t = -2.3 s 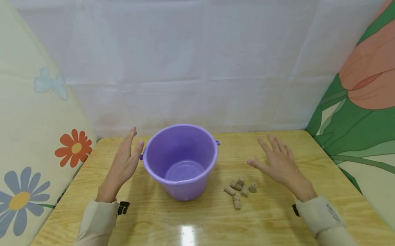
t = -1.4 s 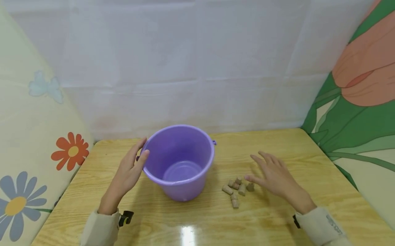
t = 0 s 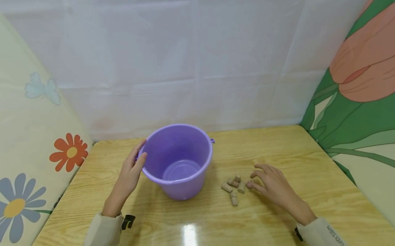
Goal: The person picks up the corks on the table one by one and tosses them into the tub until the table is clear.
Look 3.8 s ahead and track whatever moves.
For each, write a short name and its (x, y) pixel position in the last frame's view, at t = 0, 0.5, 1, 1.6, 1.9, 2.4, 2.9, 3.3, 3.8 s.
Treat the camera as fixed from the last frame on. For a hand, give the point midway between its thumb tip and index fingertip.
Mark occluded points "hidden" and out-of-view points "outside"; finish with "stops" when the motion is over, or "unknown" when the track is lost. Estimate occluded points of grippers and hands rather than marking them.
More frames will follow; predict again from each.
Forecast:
tan cork: (249, 184) (249, 183) (249, 174) (240, 155) (231, 145) (212, 142) (200, 145) (198, 147) (197, 150)
right hand: (252, 184) (253, 184) (252, 174) (246, 156) (237, 147) (217, 142) (203, 146) (200, 148) (196, 152)

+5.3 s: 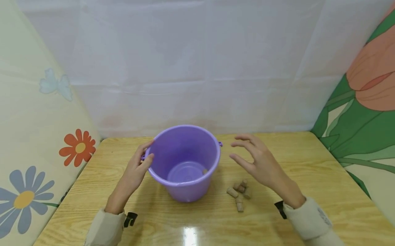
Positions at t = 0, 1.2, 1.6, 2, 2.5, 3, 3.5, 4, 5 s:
tan cork: (244, 183) (244, 183) (244, 183) (244, 183) (244, 183) (244, 182) (244, 182) (243, 178) (238, 155)
right hand: (235, 152) (246, 170) (247, 173) (247, 177) (247, 180) (247, 182) (247, 184) (247, 178) (245, 156)

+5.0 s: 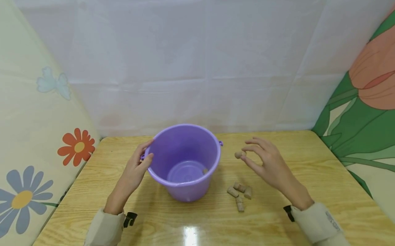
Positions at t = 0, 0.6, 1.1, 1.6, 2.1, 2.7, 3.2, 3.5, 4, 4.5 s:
tan cork: (239, 155) (230, 146) (215, 145) (206, 149) (206, 155) hidden hidden hidden hidden hidden
right hand: (246, 156) (234, 146) (220, 145) (211, 149) (209, 150) (213, 150) (231, 152) (237, 156) (247, 163) (252, 171)

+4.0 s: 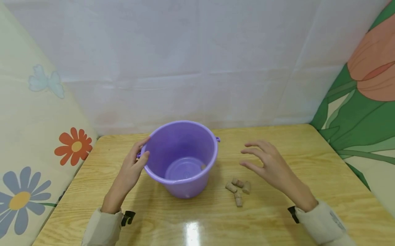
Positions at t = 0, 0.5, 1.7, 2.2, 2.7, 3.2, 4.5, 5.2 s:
tan cork: (247, 187) (247, 187) (247, 187) (246, 188) (247, 183) (245, 172) (218, 146) (205, 148)
right hand: (245, 159) (250, 167) (251, 186) (251, 188) (252, 184) (250, 174) (223, 147) (210, 149)

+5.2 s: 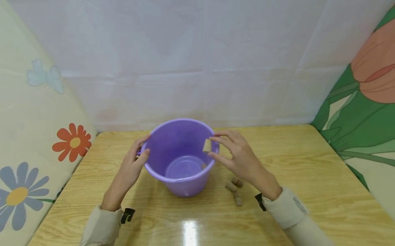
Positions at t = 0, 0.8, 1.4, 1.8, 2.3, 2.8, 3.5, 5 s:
brown cork: (237, 182) (237, 182) (237, 182) (237, 182) (237, 182) (237, 182) (237, 182) (237, 172)
right hand: (212, 148) (213, 148) (226, 153) (235, 162) (245, 170) (247, 179) (245, 186) (244, 176)

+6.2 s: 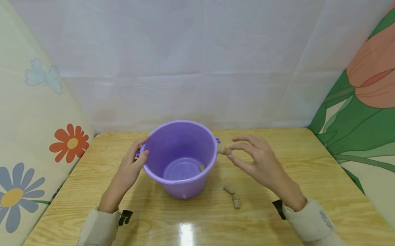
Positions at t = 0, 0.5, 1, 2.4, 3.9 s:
brown cork: (224, 150) (209, 150) (204, 154) (173, 163) (173, 163)
right hand: (232, 154) (217, 154) (212, 156) (228, 162) (237, 192)

